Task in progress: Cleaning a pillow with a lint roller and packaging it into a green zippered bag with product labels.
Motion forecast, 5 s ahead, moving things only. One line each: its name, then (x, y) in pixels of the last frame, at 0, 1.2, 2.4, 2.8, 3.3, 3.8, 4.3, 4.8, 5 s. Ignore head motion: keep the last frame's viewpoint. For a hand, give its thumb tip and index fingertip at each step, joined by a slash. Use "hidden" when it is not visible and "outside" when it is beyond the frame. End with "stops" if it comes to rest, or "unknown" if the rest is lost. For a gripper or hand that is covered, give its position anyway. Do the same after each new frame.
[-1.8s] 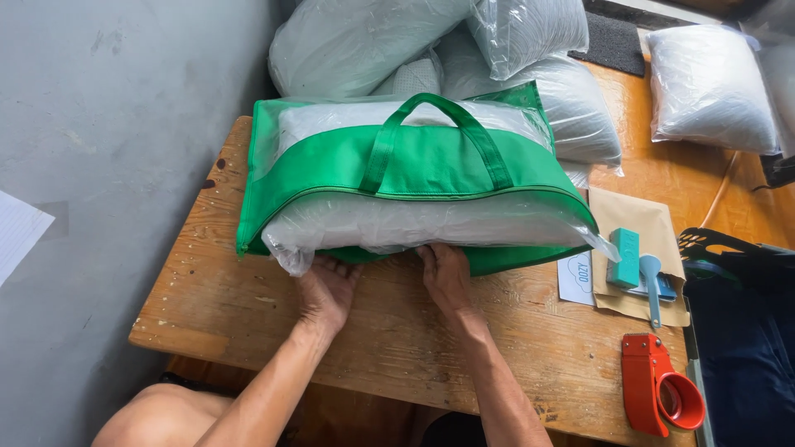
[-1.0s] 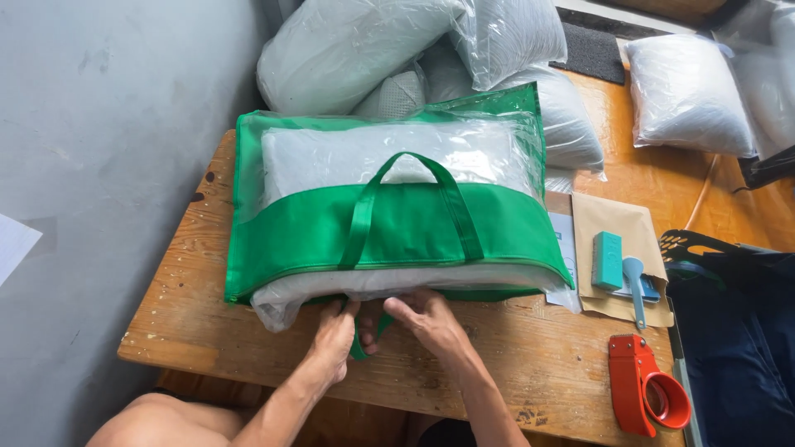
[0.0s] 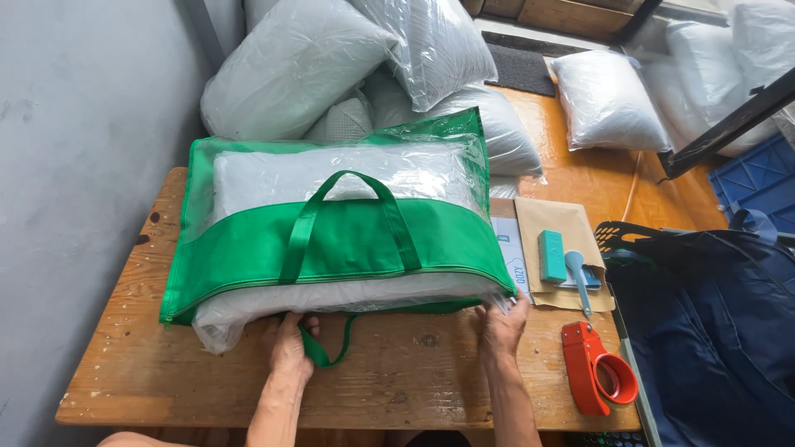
green zippered bag with clear window: (340, 225) (357, 249) (344, 255) (342, 253) (362, 246) (353, 244) (354, 246) (349, 250) (352, 258)
white plastic-wrapped pillow: (348, 231) (362, 255) (353, 250) (355, 242) (365, 226) (363, 224) (360, 222) (357, 225) (360, 230)
left hand: (301, 308)/(295, 307) (316, 335)/(316, 348) (290, 342)/(249, 362) (425, 329)/(429, 329) (406, 309)/(402, 300) (364, 307)/(351, 292) (360, 323)/(332, 298) (376, 358)/(380, 343) (377, 359)/(379, 349)
right hand: (490, 298)/(512, 289) (315, 324)/(295, 310) (504, 326)/(511, 304) (513, 352)/(518, 326) (538, 360)/(540, 332) (412, 319)/(388, 309) (417, 337)/(393, 321) (440, 337)/(411, 324) (420, 347)/(408, 336)

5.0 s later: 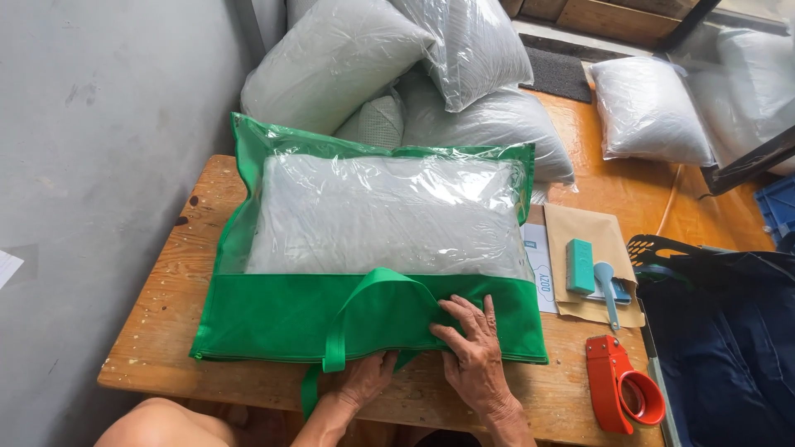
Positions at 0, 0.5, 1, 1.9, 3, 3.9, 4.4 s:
white plastic-wrapped pillow: (386, 225) (382, 220) (376, 216) (377, 208) (384, 209) stops
Qozy product label card: (537, 267) (537, 267) (537, 267) (537, 267) (537, 267) (534, 251) (584, 207)
left hand: (396, 353)/(398, 343) (399, 339)/(379, 312) (401, 344)/(389, 330) (301, 244)/(252, 213) (314, 251)/(302, 206) (306, 247)/(297, 206) (322, 227)/(312, 195)
right hand: (442, 343)/(431, 331) (495, 291)/(515, 266) (456, 257)/(485, 206) (458, 236)/(498, 201) (626, 275)/(625, 273) (536, 287)/(533, 274) (589, 248)/(599, 231)

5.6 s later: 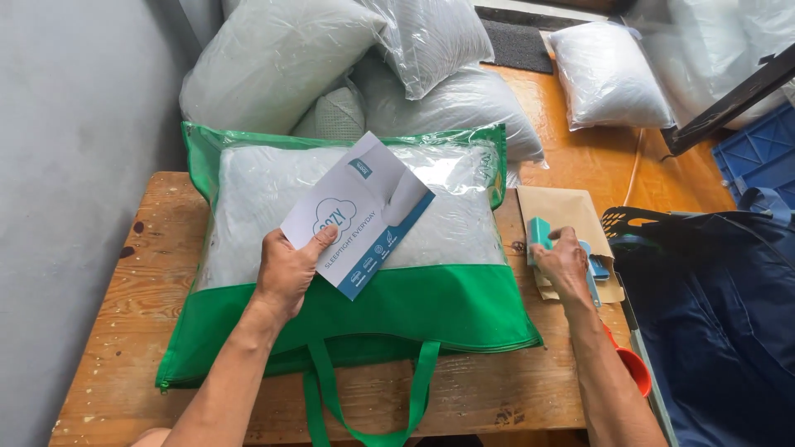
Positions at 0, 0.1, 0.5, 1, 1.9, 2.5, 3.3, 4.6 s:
Qozy product label card: (358, 216) (357, 233) (364, 243) (354, 247) (355, 244) (329, 246) (375, 232) (371, 239)
teal block lint brush: (539, 238) (531, 210) (317, 219) (384, 160) (419, 218) (386, 329) (431, 179) (448, 198)
left hand: (344, 226)/(335, 220) (342, 232)/(332, 227) (340, 258)/(335, 254) (347, 254)/(339, 253) (343, 255)/(340, 249) (328, 269)/(322, 260) (336, 253)/(301, 205) (338, 259)/(339, 249)
right hand: (536, 248)/(552, 236) (524, 229)/(536, 210) (335, 241)/(313, 212) (389, 192)/(383, 163) (416, 244)/(418, 210) (389, 330)/(382, 309) (430, 197)/(439, 175) (442, 211)/(445, 181)

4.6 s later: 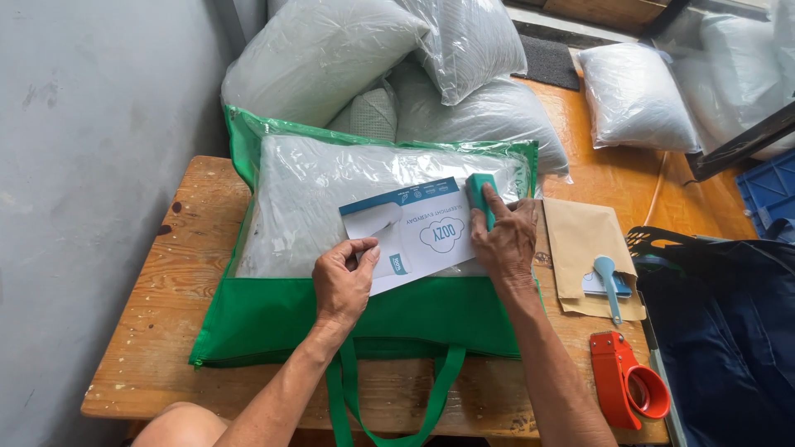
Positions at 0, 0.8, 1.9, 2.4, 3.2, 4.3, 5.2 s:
Qozy product label card: (410, 235) (381, 213) (424, 240) (423, 240) (350, 287) (410, 243) (412, 240)
teal block lint brush: (483, 201) (502, 222) (467, 173) (486, 207) (466, 263) (466, 206) (389, 250)
left hand: (374, 252)/(374, 242) (350, 231)/(301, 204) (391, 271)/(399, 268) (390, 275)/(398, 268) (414, 284)/(400, 258) (364, 237)/(349, 224) (360, 246)/(349, 239)
right hand: (477, 214)/(483, 185) (495, 234)/(510, 209) (467, 187)/(468, 165) (486, 222)/(490, 196) (464, 276)/(469, 256) (454, 222)/(471, 199) (394, 277)/(380, 244)

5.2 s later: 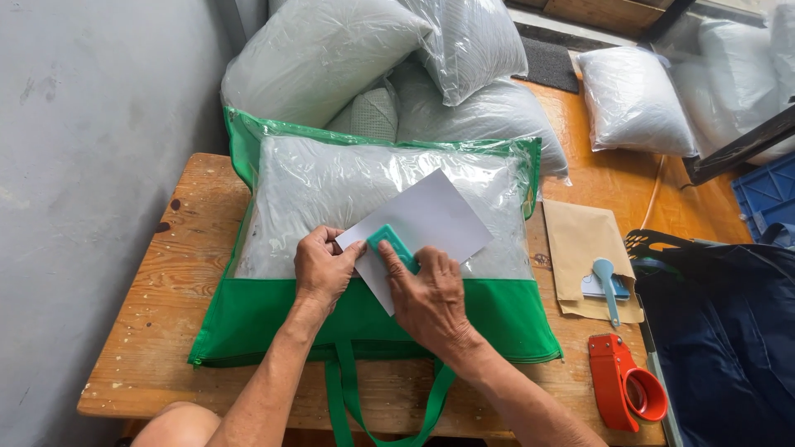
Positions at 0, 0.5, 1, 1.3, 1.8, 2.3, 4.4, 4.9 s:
Qozy product label card: (415, 240) (410, 244) (454, 244) (502, 351) (477, 378) (518, 385) hidden hidden
teal block lint brush: (393, 250) (551, 229) (577, 258) stops
left hand: (363, 245)/(352, 239) (362, 243)/(349, 236) (399, 272)/(395, 269) (427, 331)/(437, 342) (456, 352)/(447, 333) (478, 386)/(460, 371) unknown
right hand: (397, 277)/(384, 243) (549, 240)/(562, 224) (570, 256)/(576, 255) (574, 330)/(526, 325) (511, 405)/(505, 382) outside/(529, 395) unknown

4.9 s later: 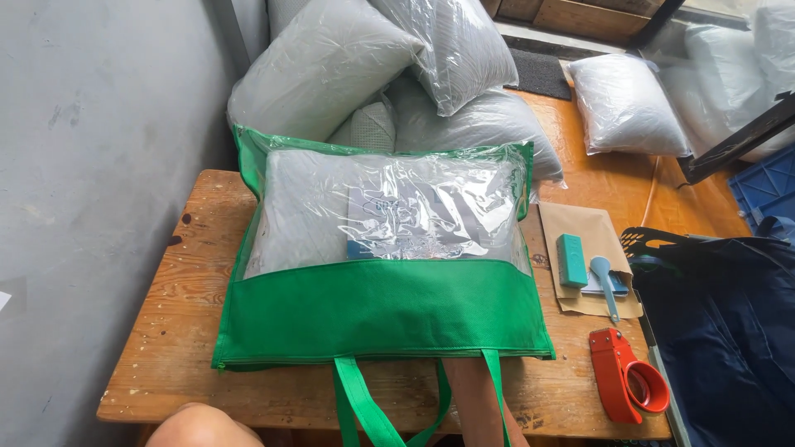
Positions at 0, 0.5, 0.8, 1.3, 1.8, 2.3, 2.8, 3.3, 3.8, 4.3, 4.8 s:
green zippered bag with clear window: hidden (384, 251) (384, 251) (389, 252) (397, 266) (414, 260) (409, 253) (406, 259) (402, 261) stops
white plastic-wrapped pillow: (385, 216) (385, 216) (385, 216) (393, 217) (403, 228) stops

